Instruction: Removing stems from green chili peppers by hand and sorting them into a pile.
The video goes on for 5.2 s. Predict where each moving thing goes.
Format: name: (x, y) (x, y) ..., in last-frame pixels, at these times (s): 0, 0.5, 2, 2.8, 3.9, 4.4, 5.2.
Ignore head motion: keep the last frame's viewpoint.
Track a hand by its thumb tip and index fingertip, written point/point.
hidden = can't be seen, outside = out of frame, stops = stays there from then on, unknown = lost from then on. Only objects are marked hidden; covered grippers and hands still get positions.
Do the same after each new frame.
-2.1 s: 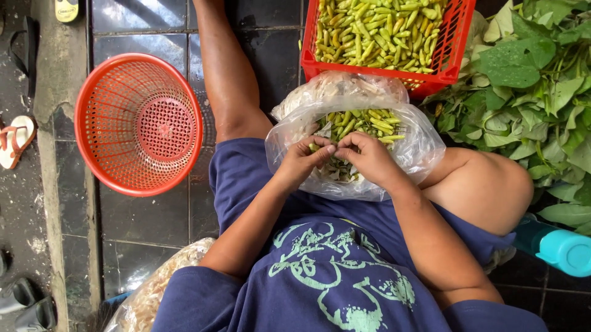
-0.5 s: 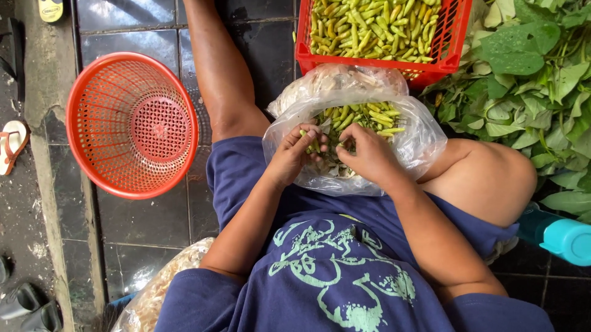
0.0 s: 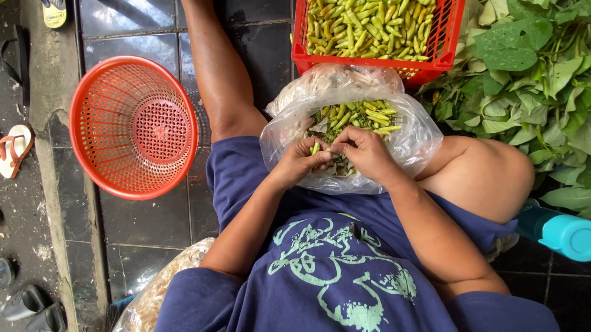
small handful of green chili peppers: (316, 148) (295, 151) (308, 150) (301, 155) (302, 139) (307, 145) (302, 149)
left hand: (331, 154)/(330, 151) (298, 134)/(302, 132) (328, 150)/(324, 152) (309, 140)/(311, 143) (320, 135)/(319, 139) (325, 142)/(326, 144) (307, 130)/(307, 133)
right hand: (330, 147)/(334, 149) (331, 147)/(327, 146) (331, 143)/(327, 144) (349, 145)/(347, 138) (328, 136)/(331, 134) (325, 139)/(328, 142) (317, 161)/(323, 153)

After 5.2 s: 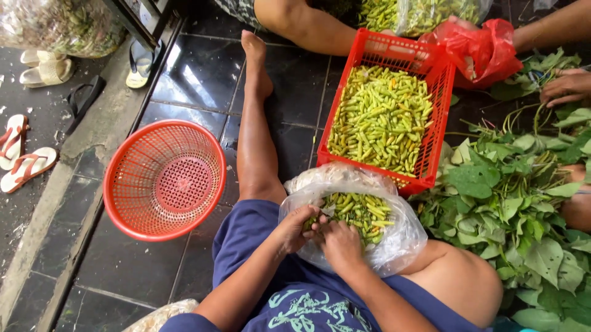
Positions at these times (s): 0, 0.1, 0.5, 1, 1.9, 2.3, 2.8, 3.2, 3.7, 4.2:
small handful of green chili peppers: (309, 223) (310, 223) (312, 226) (326, 235) hidden hidden hidden hidden hidden hidden
left hand: (317, 208)/(316, 211) (315, 210)/(318, 210) (318, 211)/(323, 209) (330, 212)/(337, 219) (341, 88)/(332, 105) (336, 219)/(335, 217) (316, 226)/(319, 220) (304, 241)/(302, 243) (321, 229)/(322, 220) (324, 221)/(322, 225)
right hand: (317, 239)/(323, 233) (318, 241)/(322, 231) (342, 230)/(337, 223) (334, 233)/(334, 231) (359, 218)/(360, 212) (370, 221)/(368, 210) (356, 225)/(356, 215) (336, 219)/(333, 213) (330, 231)/(330, 226) (331, 234)/(333, 238)

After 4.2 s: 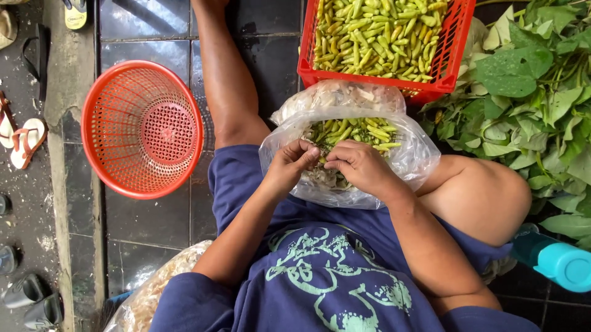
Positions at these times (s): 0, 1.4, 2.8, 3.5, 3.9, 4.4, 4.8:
small handful of green chili peppers: hidden (321, 158) (315, 149) (309, 154) (312, 138) (320, 144) (321, 147)
left hand: (317, 150)/(317, 154) (329, 163)/(326, 157) (321, 146)/(321, 145) (315, 138)/(317, 136) (318, 124)/(321, 115) (327, 127)/(330, 130) (320, 129)/(324, 139)
right hand: (326, 163)/(330, 167) (326, 144)/(328, 150) (325, 141)/(325, 142) (347, 142)/(347, 141) (349, 127)/(355, 120) (334, 138)/(338, 136) (328, 143)/(335, 152)

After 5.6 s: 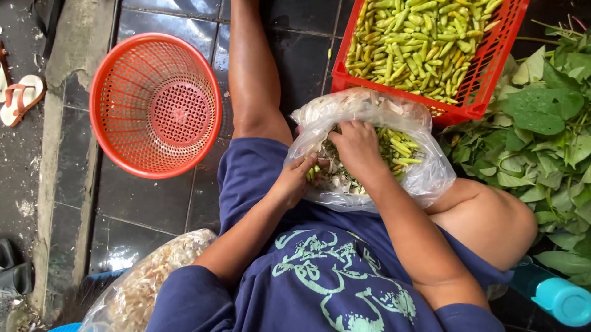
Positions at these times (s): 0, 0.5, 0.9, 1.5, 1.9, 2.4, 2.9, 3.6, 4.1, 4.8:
small handful of green chili peppers: (312, 172) (324, 174) (327, 175) (326, 169) (339, 156) (334, 149) (333, 144) (330, 157) (346, 155) (338, 145)
left hand: (316, 154)/(321, 158) (334, 167)/(336, 165) (343, 179)/(342, 177) (336, 155)/(339, 150) (347, 143)/(349, 140) (349, 152)/(344, 137) (346, 141)/(347, 135) (336, 144)/(338, 139) (359, 157)/(359, 153) (352, 142)/(349, 148)
right hand: (335, 139)/(332, 137) (345, 166)/(346, 161) (349, 165)/(350, 173) (365, 143)/(365, 137) (372, 146)/(368, 138) (359, 142)/(364, 140) (348, 153)/(355, 144) (374, 173)/(373, 163) (367, 163)/(371, 161) (360, 152)/(367, 153)

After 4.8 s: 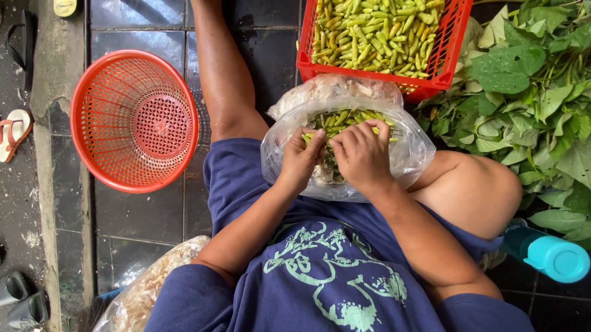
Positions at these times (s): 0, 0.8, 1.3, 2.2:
small handful of green chili peppers: (308, 137) (310, 152) (311, 144) (311, 148)
right hand: (330, 141)/(337, 141) (360, 124)/(356, 115) (333, 144)/(335, 138) (342, 138)/(345, 130)

